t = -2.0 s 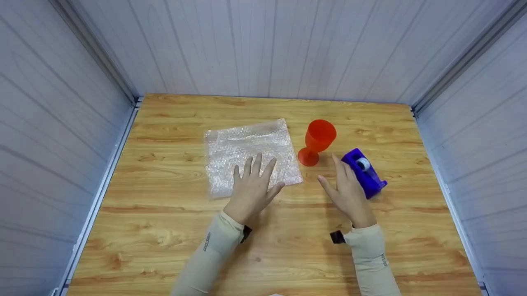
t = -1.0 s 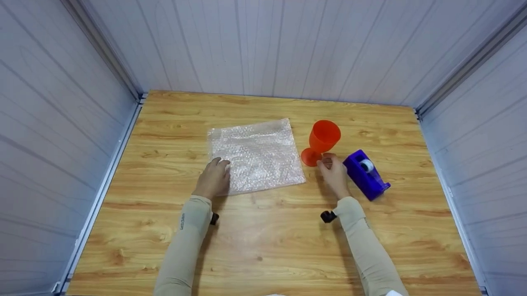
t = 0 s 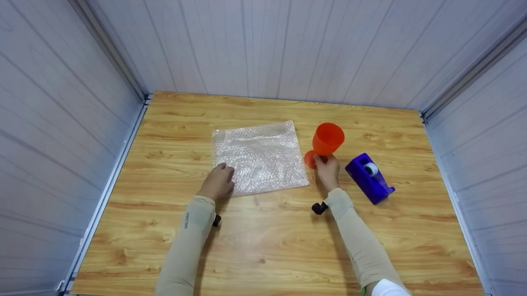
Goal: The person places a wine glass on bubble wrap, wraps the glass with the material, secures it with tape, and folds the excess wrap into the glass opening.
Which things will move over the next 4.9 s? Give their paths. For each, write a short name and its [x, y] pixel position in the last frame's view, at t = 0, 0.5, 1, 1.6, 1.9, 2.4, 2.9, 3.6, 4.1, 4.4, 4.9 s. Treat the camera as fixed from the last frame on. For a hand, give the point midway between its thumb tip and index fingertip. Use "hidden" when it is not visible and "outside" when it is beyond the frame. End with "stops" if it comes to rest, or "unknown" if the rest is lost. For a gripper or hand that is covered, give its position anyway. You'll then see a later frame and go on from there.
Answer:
orange plastic wine glass: [325, 144] [334, 137] [332, 126] [318, 114] [311, 111] [308, 117] [304, 117] [271, 134] [252, 139] [239, 142] [228, 150]
left hand: [230, 175] [230, 175] [230, 177] [230, 175] [229, 175] [232, 177] [232, 177] [232, 177] [223, 169] [217, 168] [216, 167]
right hand: [314, 153] [322, 146] [321, 137] [308, 127] [301, 127] [299, 133] [294, 136] [269, 157] [253, 161] [241, 165] [230, 171]

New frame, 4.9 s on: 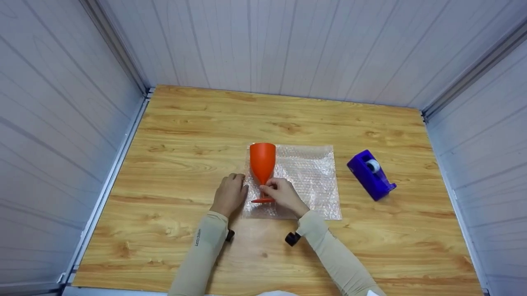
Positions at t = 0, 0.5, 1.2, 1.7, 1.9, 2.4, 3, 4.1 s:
left hand: [243, 180] [243, 178] [245, 173] [246, 165] [250, 161] [255, 161] stops
right hand: [259, 188] [254, 190] [253, 190] [253, 191] [253, 191] [258, 184] [264, 171] [271, 168]

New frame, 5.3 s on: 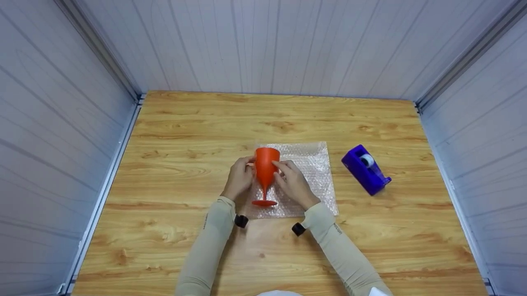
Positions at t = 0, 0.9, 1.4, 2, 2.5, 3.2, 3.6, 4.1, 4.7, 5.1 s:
orange plastic wine glass: [266, 173] [268, 173] [269, 172] [274, 171] [278, 170] [281, 170] [284, 171] [286, 170] stops
clear bubble wrap sheet: [288, 179] [289, 179] [290, 179] [292, 180] [294, 178] [296, 178] [297, 177] stops
left hand: [251, 160] [256, 161] [258, 160] [264, 159] [270, 158] [277, 156] [281, 157] [280, 154] [283, 157] [287, 157]
right hand: [270, 166] [274, 168] [276, 168] [280, 168] [284, 167] [286, 166] [283, 165] [287, 165] [292, 164] [294, 165]

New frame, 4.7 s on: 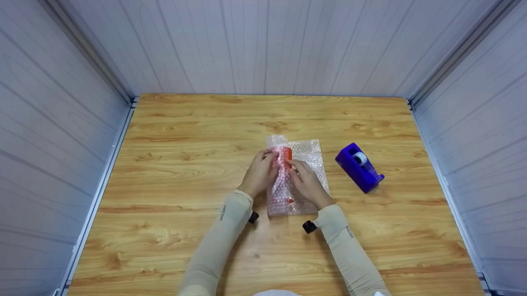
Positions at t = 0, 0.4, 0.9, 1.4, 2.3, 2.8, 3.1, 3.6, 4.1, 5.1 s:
orange plastic wine glass: [282, 170] [283, 170] [286, 170] [288, 171] [287, 170] [289, 170] [291, 170] [294, 171] [298, 172] [301, 172]
left hand: [276, 157] [280, 157] [285, 157] [288, 157] [283, 155] [283, 155] [287, 156] [291, 156] [294, 158] [300, 159]
right hand: [285, 163] [287, 164] [290, 163] [292, 163] [291, 167] [296, 167] [297, 166] [301, 166] [304, 165] [306, 164]

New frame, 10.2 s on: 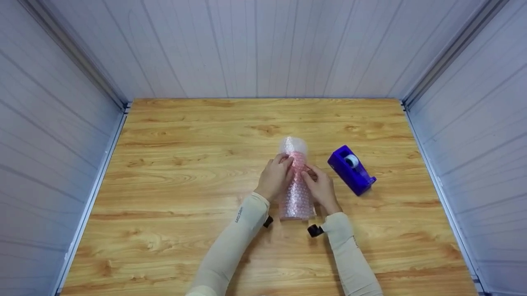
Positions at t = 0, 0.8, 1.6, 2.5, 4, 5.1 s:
orange plastic wine glass: [296, 175] [287, 176] [282, 177] stops
clear bubble wrap sheet: [296, 178] [288, 179] [282, 181] stops
left hand: [291, 161] [278, 160] [273, 164] [275, 163] [281, 166] [282, 166]
right hand: [300, 166] [295, 166] [288, 167] [281, 170] [329, 165] [367, 174]

